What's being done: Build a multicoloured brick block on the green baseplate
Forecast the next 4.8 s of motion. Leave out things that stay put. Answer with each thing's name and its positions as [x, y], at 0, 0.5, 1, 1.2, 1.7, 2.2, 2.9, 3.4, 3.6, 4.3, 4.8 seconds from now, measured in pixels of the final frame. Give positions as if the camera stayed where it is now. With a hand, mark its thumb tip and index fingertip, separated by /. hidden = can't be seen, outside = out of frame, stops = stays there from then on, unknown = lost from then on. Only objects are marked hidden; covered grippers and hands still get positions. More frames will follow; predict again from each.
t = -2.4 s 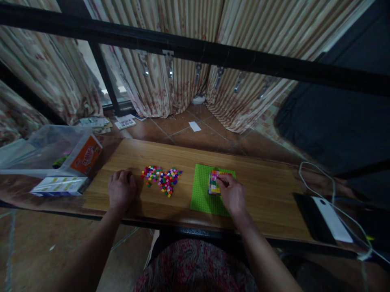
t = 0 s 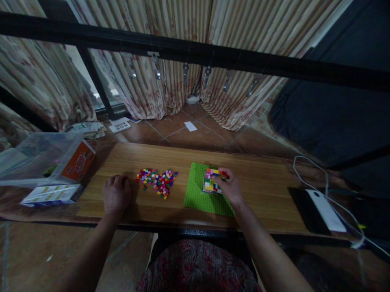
small toy brick: hidden hidden hidden hidden hidden [168, 198] [219, 180] [213, 177] [213, 178] [213, 178] hidden
right hand: [213, 176]/[217, 171] [213, 175]/[216, 171] [215, 176]/[219, 170] [217, 180]/[217, 176] [164, 201]/[168, 198] [170, 198]/[168, 203] [221, 181]/[219, 181] [214, 178]/[214, 178] [214, 178]/[217, 176] [213, 177]/[218, 169] [232, 175]/[232, 171]

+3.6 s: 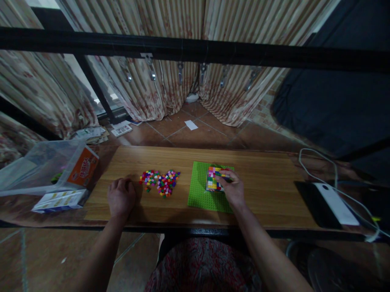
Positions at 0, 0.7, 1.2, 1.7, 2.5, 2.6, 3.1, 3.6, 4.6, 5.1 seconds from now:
small orange brick: hidden hidden hidden hidden [171, 197] [182, 194] [220, 178] stops
right hand: [217, 176]/[220, 174] [215, 175]/[221, 167] [234, 172]/[234, 169] [177, 199]/[173, 199] [173, 198]/[170, 199] [184, 195]/[182, 195] [222, 178]/[220, 178] [219, 177]/[219, 176] [221, 176]/[225, 167] [221, 176]/[224, 168]

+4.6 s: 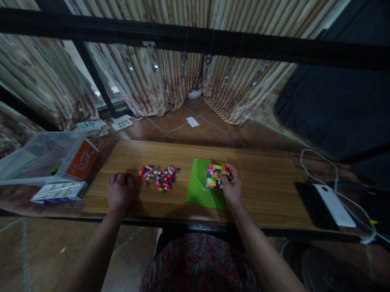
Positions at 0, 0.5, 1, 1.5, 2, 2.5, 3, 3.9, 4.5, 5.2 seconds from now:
small yellow brick: hidden hidden hidden hidden hidden [168, 192] [182, 189] [210, 171] stops
right hand: [221, 173]/[225, 165] [221, 174]/[224, 165] [220, 173]/[224, 165] [209, 186]/[222, 163] [204, 183]/[214, 161] [169, 192]/[169, 192] [184, 190]/[181, 192] [211, 171]/[211, 171] [210, 170]/[216, 163] [213, 171]/[217, 163]

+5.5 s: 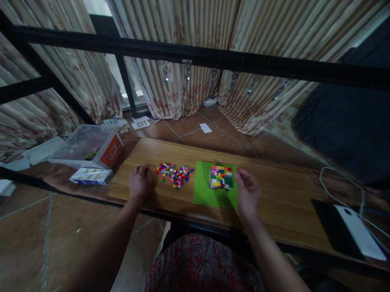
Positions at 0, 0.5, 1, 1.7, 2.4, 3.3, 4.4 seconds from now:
small plastic brick: hidden hidden hidden [183, 187] [221, 180] [227, 174] [226, 174]
right hand: [237, 175]/[239, 172] [187, 189]/[182, 190] [182, 184]/[180, 188] [185, 185]/[183, 189] [223, 180]/[220, 179] [229, 174]/[226, 175] [226, 173]/[230, 170]

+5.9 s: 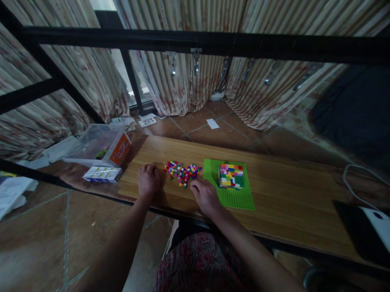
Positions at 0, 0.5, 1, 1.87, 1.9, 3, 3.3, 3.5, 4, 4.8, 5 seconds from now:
small toy brick: [191, 187] [240, 177] [237, 173] [236, 173] [236, 173] hidden hidden hidden hidden hidden hidden
small light-coloured brick: hidden hidden hidden hidden hidden hidden hidden [184, 186] [229, 184] [241, 175] [241, 175]
right hand: [192, 186]/[189, 191] [242, 177]/[239, 178] [238, 173]/[239, 173] [237, 173]/[240, 169] [237, 173]/[240, 169] [199, 188]/[197, 188] [183, 188]/[186, 189] [184, 187]/[186, 189] [229, 186]/[227, 181] [242, 176]/[240, 175] [243, 176]/[240, 174]

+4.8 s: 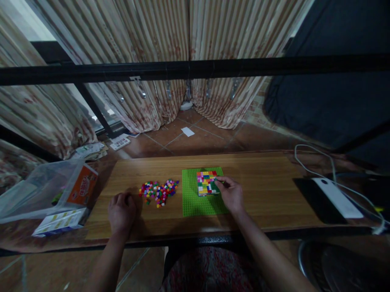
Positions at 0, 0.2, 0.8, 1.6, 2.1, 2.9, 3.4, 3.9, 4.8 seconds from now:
small dark brick: hidden hidden hidden hidden hidden hidden [171, 199] [209, 196] [219, 178]
right hand: [216, 181]/[215, 180] [217, 181]/[214, 180] [218, 180]/[216, 179] [215, 178]/[218, 177] [217, 179]/[219, 177] [174, 198]/[170, 199] [173, 201]/[170, 202] [210, 197]/[207, 194] [220, 180]/[218, 179]

